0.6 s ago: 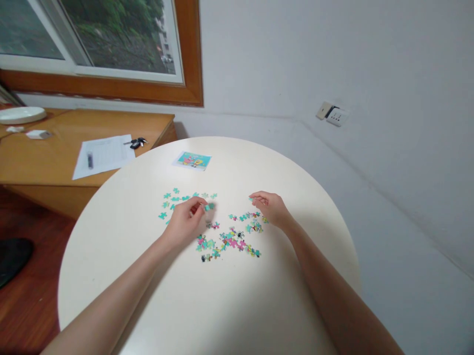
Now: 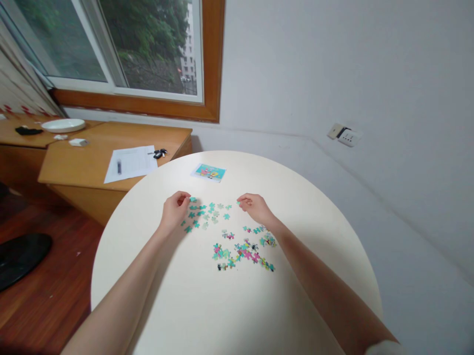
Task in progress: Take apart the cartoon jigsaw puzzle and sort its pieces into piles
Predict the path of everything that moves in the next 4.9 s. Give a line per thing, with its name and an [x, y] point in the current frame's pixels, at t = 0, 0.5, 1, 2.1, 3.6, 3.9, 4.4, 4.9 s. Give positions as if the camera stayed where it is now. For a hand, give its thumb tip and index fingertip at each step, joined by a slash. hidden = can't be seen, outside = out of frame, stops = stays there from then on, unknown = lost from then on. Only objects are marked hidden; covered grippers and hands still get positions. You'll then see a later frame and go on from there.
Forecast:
teal and pale green puzzle piece: [238, 202] [208, 195] [204, 197] [192, 196] [205, 198] stops
left hand: [189, 198]/[191, 199] [179, 195]/[182, 195] [179, 194]/[182, 194] [189, 197]/[189, 197] [187, 196]/[188, 197] [195, 198]/[196, 200] [234, 231]/[232, 235] [244, 251]/[243, 245]
right hand: [241, 204]/[236, 202] [210, 193]/[207, 193] [202, 198]/[203, 195] [191, 194]/[191, 197] [220, 191]/[227, 193] [247, 213]/[250, 213] [251, 248]/[248, 241] [252, 249]/[252, 245]

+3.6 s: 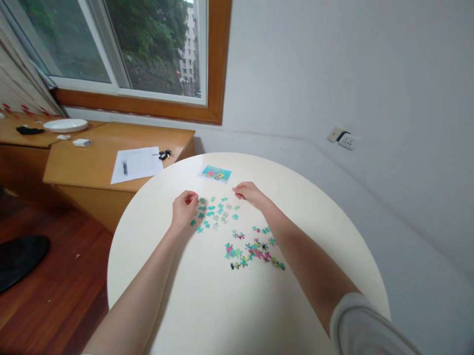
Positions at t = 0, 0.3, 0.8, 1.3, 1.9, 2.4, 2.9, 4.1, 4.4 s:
teal and red puzzle piece: hidden hidden hidden hidden [271, 240] [280, 231] [285, 224] stops
left hand: [197, 197]/[198, 198] [207, 199]/[206, 201] [246, 231]/[244, 235] [256, 251]/[254, 245] [252, 248]/[254, 247] [250, 243]/[253, 246] [250, 243]/[252, 244] [254, 243]/[257, 244] [254, 243]/[257, 245]
right hand: [228, 192]/[236, 194] [257, 213]/[259, 214] [262, 248]/[258, 241] [263, 249]/[263, 245] [269, 245]/[266, 243] [280, 236]/[277, 233] [273, 230]/[268, 228] [290, 234]/[287, 228] [292, 238]/[289, 234]

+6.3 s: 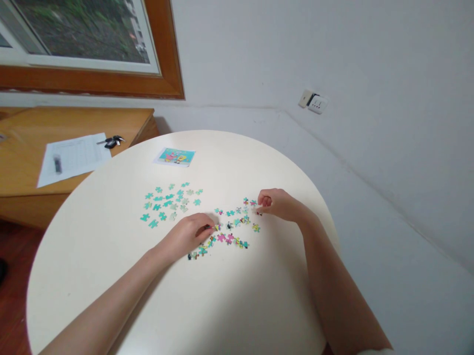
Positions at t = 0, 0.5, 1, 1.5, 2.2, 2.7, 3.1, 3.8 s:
right hand: [258, 212]/[260, 209] [260, 214]/[261, 212] [267, 212]/[268, 211] [266, 213]/[268, 209] [254, 212]/[257, 209] [252, 211]/[253, 211] [250, 208]/[248, 209] [240, 211]/[239, 208]

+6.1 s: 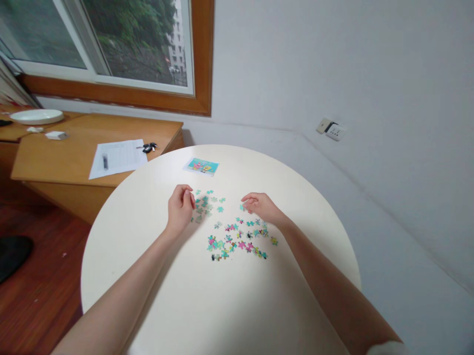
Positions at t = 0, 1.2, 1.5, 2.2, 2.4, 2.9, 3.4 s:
teal puzzle piece: [242, 206] [230, 205] hidden hidden hidden hidden hidden
pile of teal puzzle pieces: [204, 205] [204, 205] [197, 206] [196, 196] [195, 199] [188, 201] [187, 197]
left hand: [189, 191]/[192, 192] [179, 190]/[182, 186] [190, 209]/[180, 195] [197, 197]/[191, 187] [192, 192]/[190, 185] [178, 185]/[180, 180] [175, 186]/[177, 180]
right hand: [243, 206]/[241, 203] [233, 195]/[230, 193] [215, 200]/[224, 189] [197, 197]/[202, 185] [198, 190]/[202, 183] [195, 189]/[204, 181] [180, 205]/[184, 190]

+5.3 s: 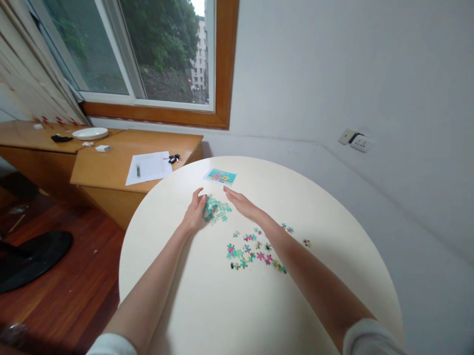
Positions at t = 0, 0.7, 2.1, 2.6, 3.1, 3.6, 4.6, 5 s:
turquoise puzzle piece: hidden hidden hidden hidden [265, 235] [260, 235] [253, 243] [243, 234]
right hand: [224, 193]/[222, 187] [286, 240]/[280, 225] [271, 235]/[271, 235] [270, 237]/[270, 240] [268, 237]/[264, 237] [264, 234]/[258, 238] [254, 242]/[254, 240] [255, 238]/[255, 237]

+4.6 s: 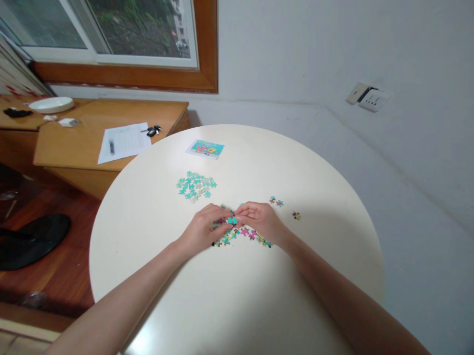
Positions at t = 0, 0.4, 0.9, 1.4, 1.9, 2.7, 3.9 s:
turquoise puzzle piece: [233, 221] [222, 211] [182, 195] [180, 200] stops
left hand: [232, 224]/[234, 220] [220, 210]/[220, 212] [185, 193]/[179, 197] [182, 200]/[178, 206] [181, 201]/[179, 205] [177, 200]/[176, 204] [216, 212]/[211, 220]
right hand: [234, 219]/[236, 216] [236, 215]/[237, 213] [237, 214]/[238, 214] [239, 213]/[239, 212] [240, 212]/[240, 212] [240, 212]/[241, 212] [273, 202]/[263, 205]

